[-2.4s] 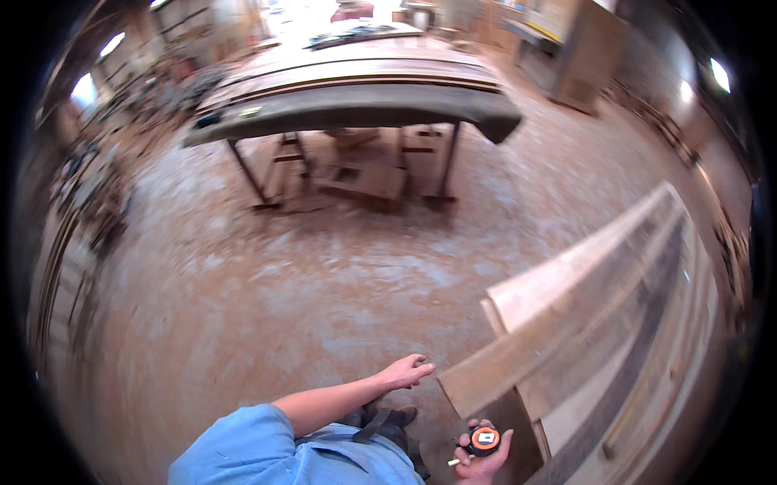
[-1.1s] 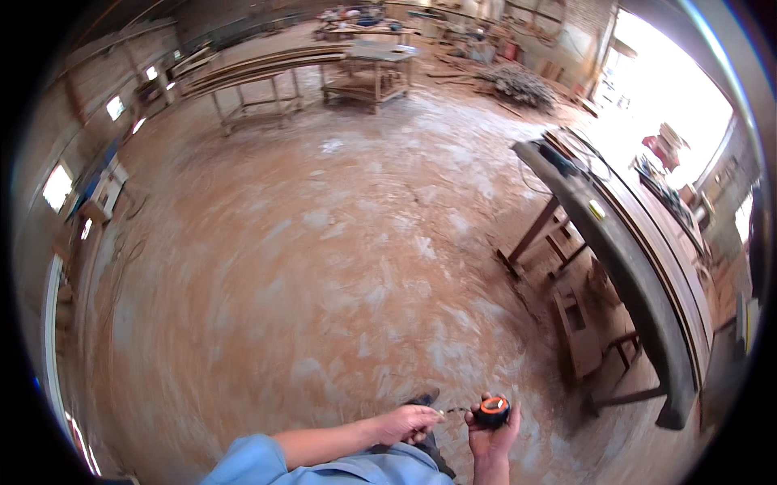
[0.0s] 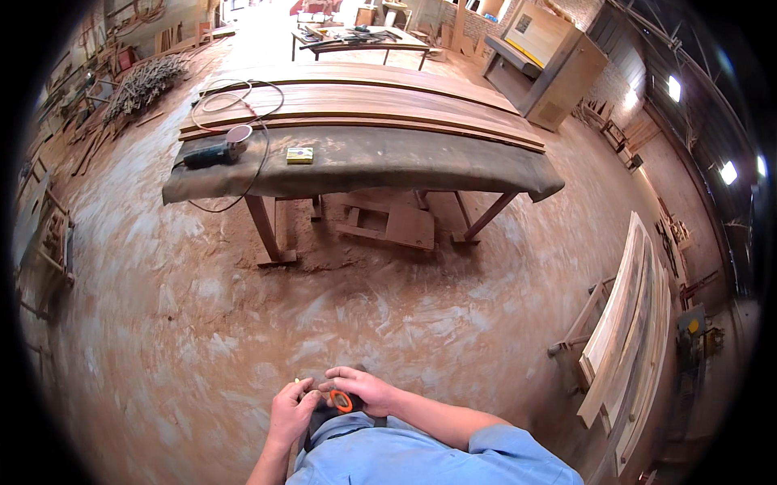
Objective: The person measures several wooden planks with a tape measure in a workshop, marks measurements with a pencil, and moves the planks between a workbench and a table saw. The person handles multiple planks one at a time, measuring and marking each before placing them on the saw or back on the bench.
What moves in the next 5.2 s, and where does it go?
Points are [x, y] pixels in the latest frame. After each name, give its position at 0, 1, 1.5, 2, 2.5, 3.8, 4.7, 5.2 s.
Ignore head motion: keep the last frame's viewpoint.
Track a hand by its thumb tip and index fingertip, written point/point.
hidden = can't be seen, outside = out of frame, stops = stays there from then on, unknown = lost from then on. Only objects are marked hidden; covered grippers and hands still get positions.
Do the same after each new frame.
black and orange tape measure: [342, 401] [447, 258] [438, 257] [428, 211] [424, 193] [420, 197] [421, 294] [396, 339]
pale yellow marking crayon: [296, 381] hidden hidden [366, 103] [376, 109] [395, 173] [433, 258] [427, 312]
left hand: [315, 395]/[312, 381] [331, 149]/[332, 145] [352, 96]/[348, 97] [371, 108]/[371, 105] [379, 115]/[382, 110] [390, 178]/[401, 177] [427, 267]/[425, 273] [416, 317]/[415, 325]
right hand: [335, 379]/[324, 376] [428, 282]/[427, 290] [429, 247]/[426, 255] [430, 202]/[427, 210] [426, 185]/[424, 193] [427, 186]/[420, 191] [440, 287]/[428, 288] [424, 339]/[413, 329]

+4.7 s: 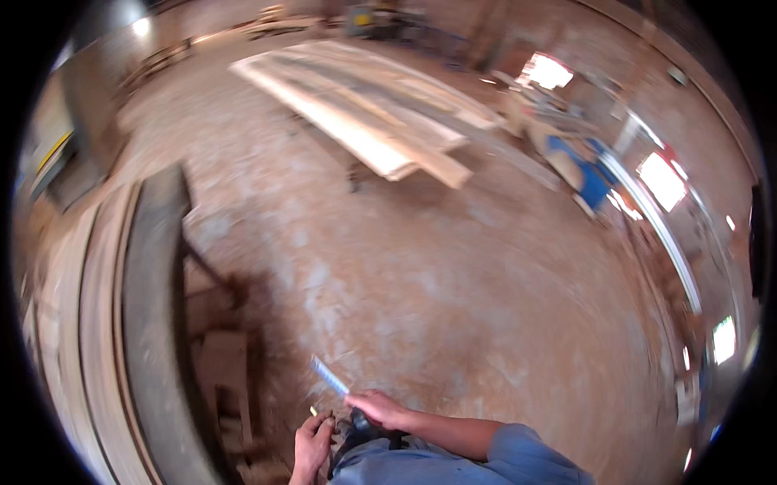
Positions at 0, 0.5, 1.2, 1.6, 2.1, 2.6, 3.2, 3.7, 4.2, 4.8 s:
black and orange tape measure: [361, 420] [416, 434] [522, 417] [502, 429] [472, 436] [493, 441] [536, 415] [529, 401] [503, 438] outside
pale yellow marking crayon: [313, 411] [383, 413] [517, 389] [493, 409] [465, 417] [491, 419] [532, 398] [521, 386] [486, 431] outside
lit cigarette butt: hidden hidden hidden hidden hidden hidden [461, 382] [442, 453] outside hidden
left hand: [330, 421]/[333, 416] [394, 426]/[398, 420] [517, 401]/[512, 375] [489, 421]/[487, 396] outside outside [460, 388]/[460, 382] [444, 453]/[444, 454] outside unknown
right hand: [347, 398]/[349, 409] [412, 408]/[398, 417] [517, 395]/[509, 396] [492, 408]/[485, 413] [470, 413]/[465, 417] [494, 418]/[487, 421] [541, 393]/[535, 397] [526, 381]/[521, 389] [490, 423]/[487, 432] outside

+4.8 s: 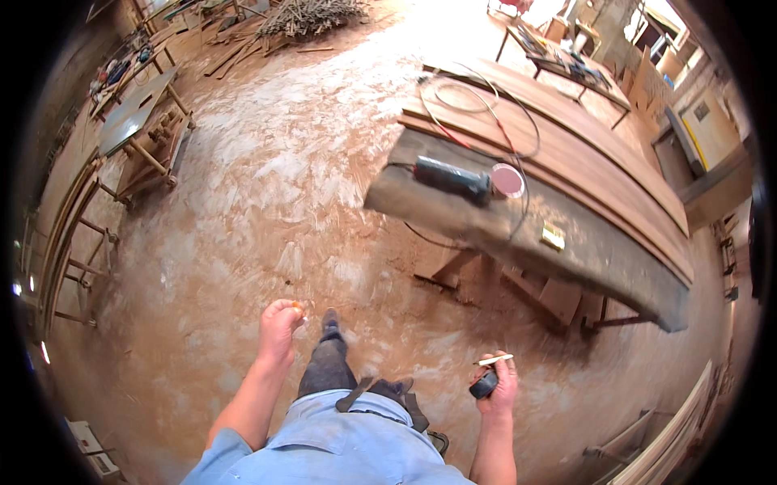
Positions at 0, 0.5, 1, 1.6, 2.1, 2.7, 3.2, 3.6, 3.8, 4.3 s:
black and orange tape measure: [483, 384] [325, 266] [303, 149] [352, 65] [408, 38] [454, 12] [481, 12] [508, 14] [517, 18] [538, 24]
pale yellow marking crayon: [494, 360] [330, 242] [307, 136] [357, 60] [415, 36] [459, 12] [486, 13] [512, 14] [521, 18] [541, 26]
lit cigarette butt: [297, 308] [202, 224] [183, 171] hidden hidden hidden [429, 6] [435, 17] hidden hidden
left hand: [296, 310]/[297, 307] [201, 225]/[200, 221] [180, 167]/[180, 170] [224, 133]/[223, 134] [326, 32]/[326, 33] [368, 34]/[368, 33] [427, 6]/[428, 6] [434, 16]/[434, 18] [457, 18]/[455, 20] [499, 13]/[499, 15]
right hand: [498, 360]/[496, 356] [334, 237]/[333, 238] [309, 131]/[306, 135] [359, 57]/[356, 60] [417, 35]/[415, 37] [461, 11]/[461, 13] [487, 12]/[487, 14] [513, 14]/[513, 15] [522, 18]/[520, 19] [543, 26]/[542, 26]

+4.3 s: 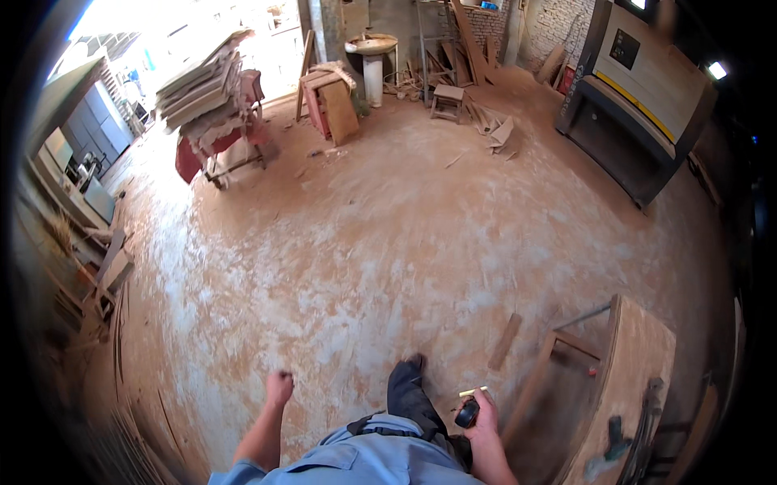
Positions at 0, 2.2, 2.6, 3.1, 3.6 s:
black and orange tape measure: [467, 413] [325, 407] outside outside hidden
pale yellow marking crayon: [474, 392] [341, 421] outside hidden hidden
left hand: [288, 379]/[292, 377] [375, 286]/[368, 281] [419, 435]/[436, 427] outside unknown
right hand: [478, 390]/[475, 393] [342, 430]/[340, 424] outside unknown

